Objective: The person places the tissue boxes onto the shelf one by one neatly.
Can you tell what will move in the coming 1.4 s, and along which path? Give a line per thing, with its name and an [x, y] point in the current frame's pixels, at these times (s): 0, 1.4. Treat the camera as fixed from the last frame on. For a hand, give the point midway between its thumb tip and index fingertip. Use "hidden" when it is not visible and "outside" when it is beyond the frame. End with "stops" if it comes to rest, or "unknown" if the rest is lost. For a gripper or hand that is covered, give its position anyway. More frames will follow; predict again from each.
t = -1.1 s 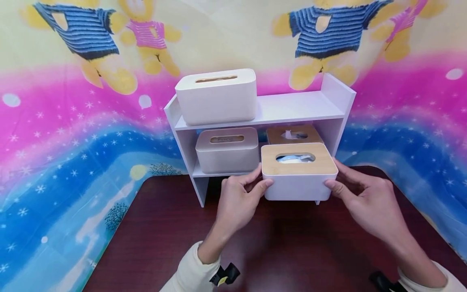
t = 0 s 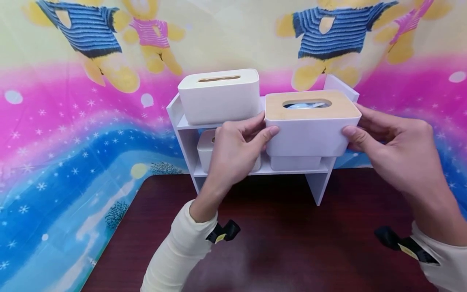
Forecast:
white tissue box with wooden lid: [310, 123] [302, 92]
left hand: [275, 120] [278, 84]
right hand: [350, 116] [335, 76]

